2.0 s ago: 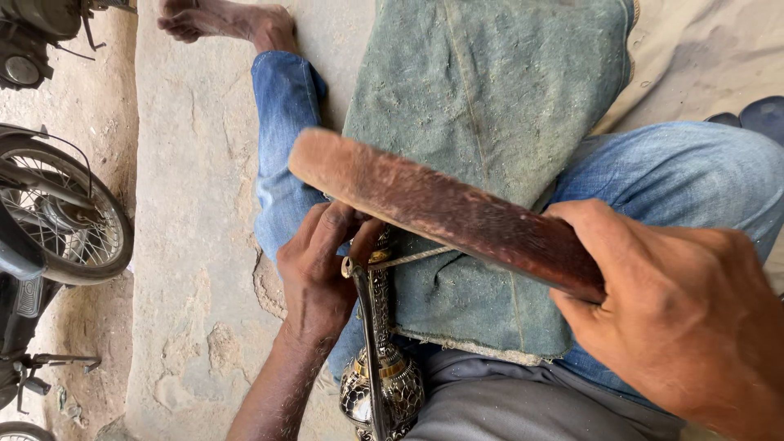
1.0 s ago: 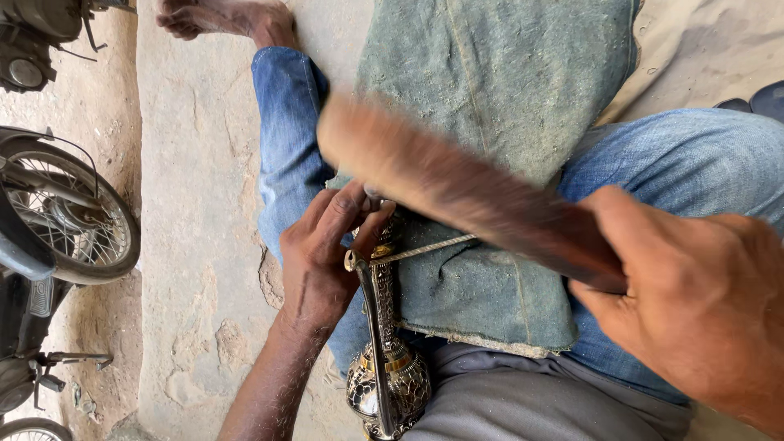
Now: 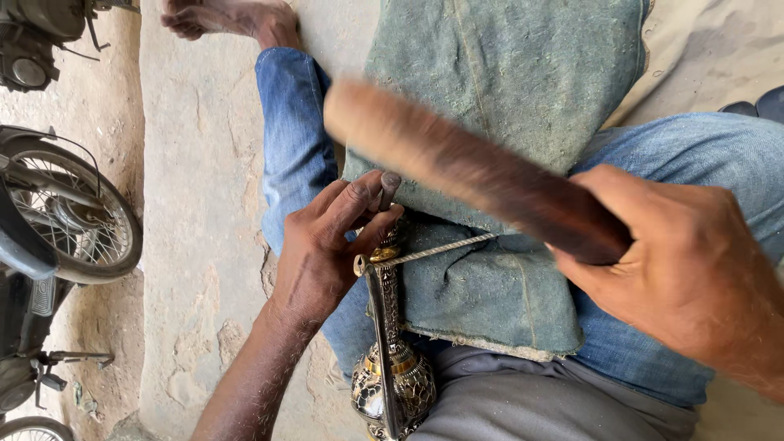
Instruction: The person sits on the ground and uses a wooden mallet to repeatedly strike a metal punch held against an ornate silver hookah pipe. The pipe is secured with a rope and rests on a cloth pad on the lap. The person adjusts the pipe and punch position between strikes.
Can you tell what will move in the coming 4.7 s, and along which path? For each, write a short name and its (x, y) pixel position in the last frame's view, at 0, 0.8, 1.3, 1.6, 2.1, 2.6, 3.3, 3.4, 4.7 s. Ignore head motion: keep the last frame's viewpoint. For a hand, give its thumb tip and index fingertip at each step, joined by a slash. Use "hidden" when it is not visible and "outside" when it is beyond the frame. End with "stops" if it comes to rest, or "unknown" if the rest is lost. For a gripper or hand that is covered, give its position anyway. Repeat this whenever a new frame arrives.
wooden mallet: (484, 175) (486, 191) (482, 190) (506, 148) (638, 152) (462, 220) (482, 177) (471, 220) (746, 256)
metal punch: (387, 191) (381, 201) (389, 201) (375, 199) (371, 203) (373, 217) (386, 210) (381, 218) (412, 206)
ornate silver hookah vessel with spout: (391, 343) (389, 342) (387, 342) (387, 342) (388, 344) (390, 343) (388, 344) (386, 345) (362, 346)
left hand: (393, 218)/(389, 180) (393, 221)/(388, 178) (394, 220)/(391, 182) (390, 222)/(388, 183) (385, 232)/(378, 187) (385, 235)/(385, 194) (388, 241)/(388, 202) (388, 241)/(389, 203) (403, 227)/(430, 189)
right hand: (554, 249)/(582, 213) (553, 252)/(586, 219) (558, 251)/(580, 222) (537, 270)/(562, 220) (558, 297)/(577, 233) (538, 289)/(550, 237) (535, 285)/(556, 235) (535, 287)/(557, 238) (646, 285)/(679, 267)

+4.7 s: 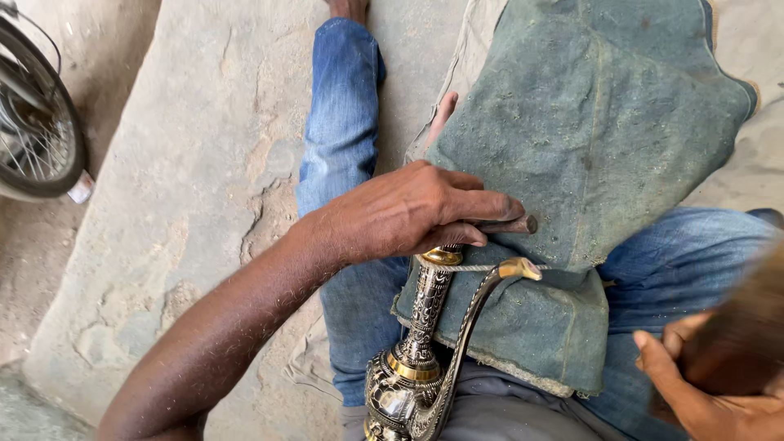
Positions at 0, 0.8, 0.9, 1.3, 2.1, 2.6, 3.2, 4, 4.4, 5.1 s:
wooden mallet: (729, 343) (720, 296) outside outside outside (777, 238) (778, 232) outside (724, 299) outside
metal punch: (505, 225) (523, 230) (525, 228) (530, 231) (517, 188) (529, 198) (534, 204) (537, 212) (536, 218) (540, 220)
left hand: (488, 243)/(529, 214) (494, 240)/(551, 216) (495, 240)/(558, 214) (496, 240)/(563, 217) (495, 218)/(521, 173) (507, 226)/(545, 174) (501, 227)/(555, 183) (502, 234)/(567, 200) (502, 237)/(570, 204) (503, 240)/(572, 211)
right hand: (637, 348)/(669, 339) (672, 370)/(704, 337) (696, 360)/(742, 332) (713, 366)/(745, 357) (690, 362)/(726, 345) (697, 344)/(720, 293) (668, 330)/(699, 285) (673, 348)/(711, 325) (669, 373)/(707, 347) (676, 370)/(703, 371)

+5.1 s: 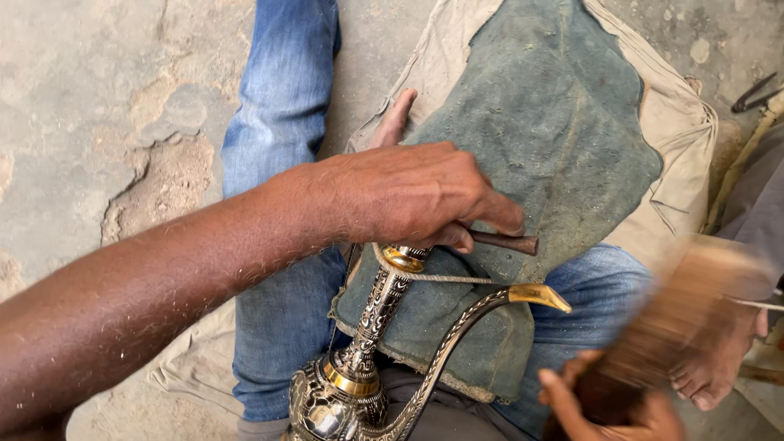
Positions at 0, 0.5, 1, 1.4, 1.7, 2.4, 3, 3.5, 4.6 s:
wooden mallet: (662, 331) (565, 325) (668, 400) (561, 328) (608, 334) (604, 210) (602, 175) (519, 195) (585, 233)
metal punch: (502, 241) (499, 244) (502, 245) (504, 245) (470, 183) (424, 202) (412, 206) (427, 209) (456, 218)
ornate silver hookah vessel with spout: (355, 358) (355, 359) (354, 358) (357, 360) (373, 361) (385, 357) (383, 359) (386, 363) (398, 367)
left hand: (467, 255)/(530, 237) (463, 255)/(533, 236) (464, 257)/(536, 237) (480, 250)/(536, 234) (462, 218)/(481, 173) (429, 229)/(431, 184) (421, 227)/(420, 200) (425, 241)/(433, 198) (445, 250)/(464, 211)
right hand: (554, 374)/(573, 374) (545, 382)/(568, 380) (555, 384)/(575, 388) (540, 392)/(562, 382) (554, 375)/(572, 343) (599, 291)/(635, 251) (590, 265)/(629, 204) (572, 272)/(604, 231) (575, 300)/(605, 270)

